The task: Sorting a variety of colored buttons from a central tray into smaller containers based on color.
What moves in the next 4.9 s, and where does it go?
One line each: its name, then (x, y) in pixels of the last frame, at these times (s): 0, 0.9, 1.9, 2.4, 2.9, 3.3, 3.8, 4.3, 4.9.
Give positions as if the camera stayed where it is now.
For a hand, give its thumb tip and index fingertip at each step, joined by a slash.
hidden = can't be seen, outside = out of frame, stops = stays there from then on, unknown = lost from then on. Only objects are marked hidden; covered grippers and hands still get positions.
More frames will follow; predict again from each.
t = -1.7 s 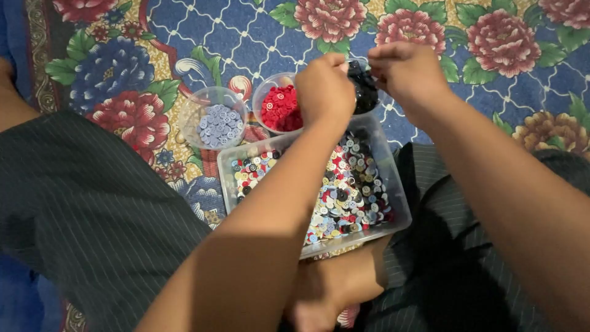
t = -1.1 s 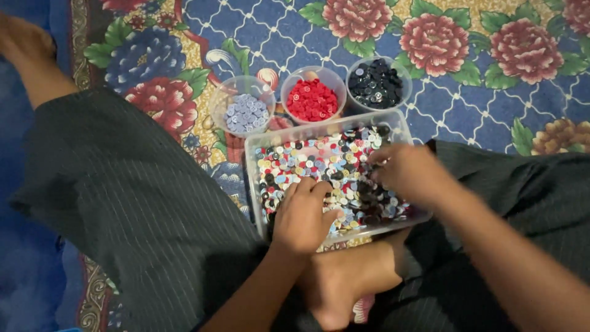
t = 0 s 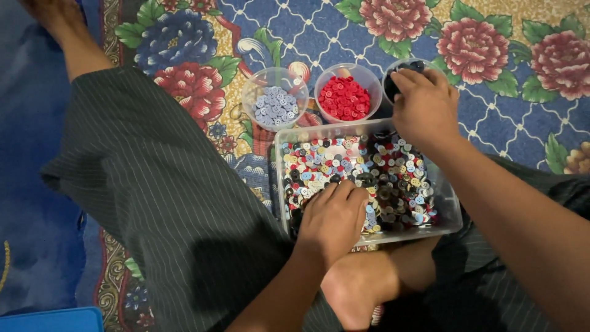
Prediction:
right hand: (401, 99)/(393, 79) (394, 95)/(399, 73) (392, 193)/(390, 171) (386, 214)/(381, 190) (393, 200)/(384, 177) (414, 178)/(403, 162) (407, 164)/(403, 146) (398, 174)/(407, 167) (389, 217)/(393, 195)

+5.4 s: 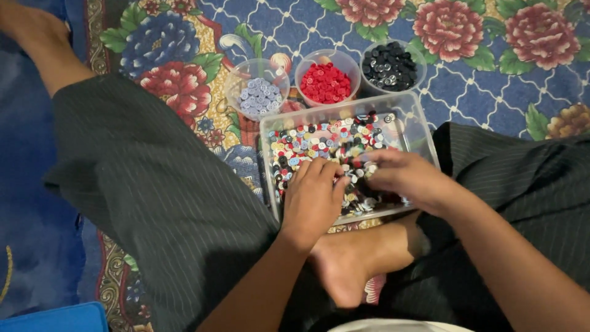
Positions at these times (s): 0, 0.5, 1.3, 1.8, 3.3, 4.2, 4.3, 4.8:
left hand: (348, 181)/(340, 175) (339, 178)/(343, 171) (342, 179)/(344, 175) (343, 179)/(345, 174) (362, 176)/(369, 170) (345, 179)/(350, 167) (347, 175)/(354, 168) (353, 166)/(351, 158)
right hand: (375, 182)/(368, 161) (392, 173)/(375, 146) (394, 175)/(378, 139) (380, 174)/(378, 144) (387, 166)/(390, 167) (383, 171)/(382, 163) (377, 165)/(381, 167) (377, 169)/(382, 163)

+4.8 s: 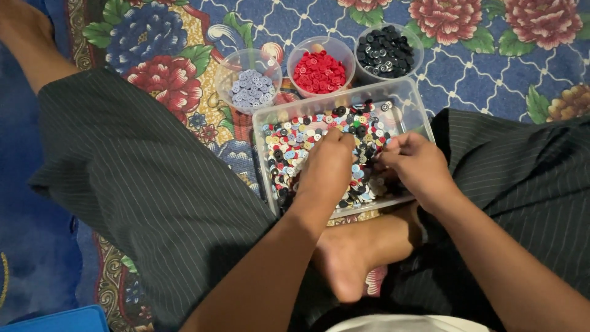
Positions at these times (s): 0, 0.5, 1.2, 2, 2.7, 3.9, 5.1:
handful of black buttons: hidden (374, 159) (391, 159) (386, 147) (403, 156) (378, 179) (397, 152)
left hand: (349, 157)/(348, 149) (343, 155)/(338, 156) (364, 159)/(360, 146) (343, 151)/(346, 155) (363, 157)/(358, 144) (356, 169)/(354, 166) (340, 157)/(348, 155)
right hand: (374, 159)/(379, 153) (360, 167)/(363, 163) (388, 147)/(384, 139) (365, 153)/(373, 147) (398, 140)/(387, 145) (361, 192)/(366, 187) (382, 161)/(383, 157)

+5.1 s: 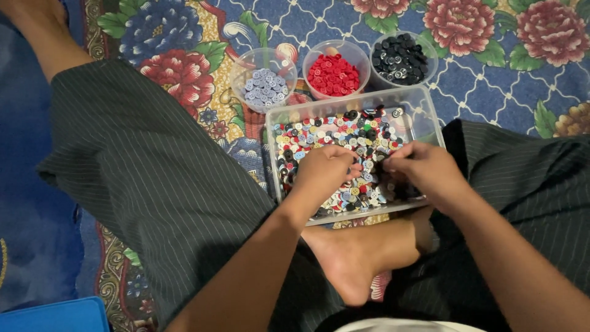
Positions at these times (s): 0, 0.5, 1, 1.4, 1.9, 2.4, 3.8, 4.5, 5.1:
handful of black buttons: (406, 158) (399, 169) (411, 163) (407, 167) (403, 168) (395, 151) (402, 159) (406, 164) (399, 165)
left hand: (350, 160)/(358, 159) (344, 158)/(350, 155) (356, 153)/(356, 143) (364, 154)/(358, 150) (351, 160)/(351, 158) (349, 158)/(350, 160) (356, 154)/(353, 158) (349, 162)/(346, 153) (341, 160)/(350, 170)
right hand: (390, 166)/(391, 162) (384, 184)/(383, 172) (392, 168)/(389, 169) (395, 162)/(397, 154) (397, 157)/(389, 153) (381, 161)/(375, 155) (382, 171)/(385, 165) (389, 170)/(388, 169) (403, 157)/(385, 155)

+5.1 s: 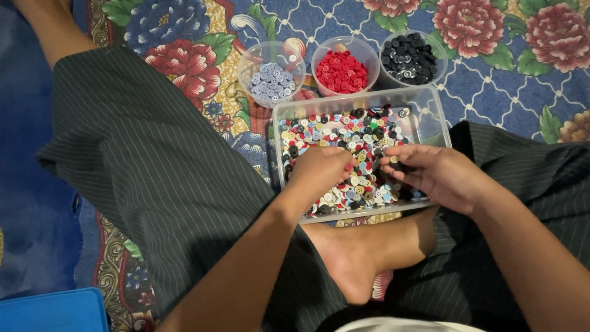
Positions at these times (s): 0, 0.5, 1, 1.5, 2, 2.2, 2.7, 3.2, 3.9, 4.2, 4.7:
handful of black buttons: (402, 166) (403, 168) (421, 95) hidden hidden hidden hidden hidden hidden hidden hidden
left hand: (346, 159)/(354, 170) (347, 167)/(353, 166) (385, 92)/(386, 101) (418, 8)/(410, 9) (391, 87)/(389, 87) (361, 170)/(357, 153) (352, 179)/(354, 169) (337, 170)/(345, 161) (338, 153)/(310, 129) (342, 142)/(301, 120) (347, 131)/(325, 116)
right hand: (407, 158)/(389, 155) (405, 164)/(396, 161) (418, 79)/(407, 74) (425, 15)/(411, 7) (407, 129)/(399, 129) (376, 188)/(375, 161) (373, 184)/(370, 172) (340, 193)/(345, 158) (359, 183)/(352, 167) (377, 168)/(382, 150) (389, 151)/(400, 133)

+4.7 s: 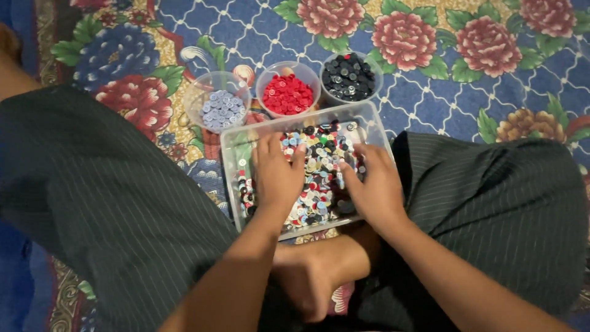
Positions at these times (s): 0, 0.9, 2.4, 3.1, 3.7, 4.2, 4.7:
left hand: (304, 149)/(282, 135) (314, 145)/(310, 139) (304, 202)/(298, 177) (314, 179)/(323, 170) (302, 176)/(307, 164) (314, 177)/(303, 175) (313, 177)/(305, 175)
right hand: (342, 167)/(353, 148) (321, 144)/(320, 136) (334, 198)/(335, 173) (344, 175)/(333, 165) (337, 181)/(330, 169) (342, 178)/(336, 172) (333, 185)/(333, 180)

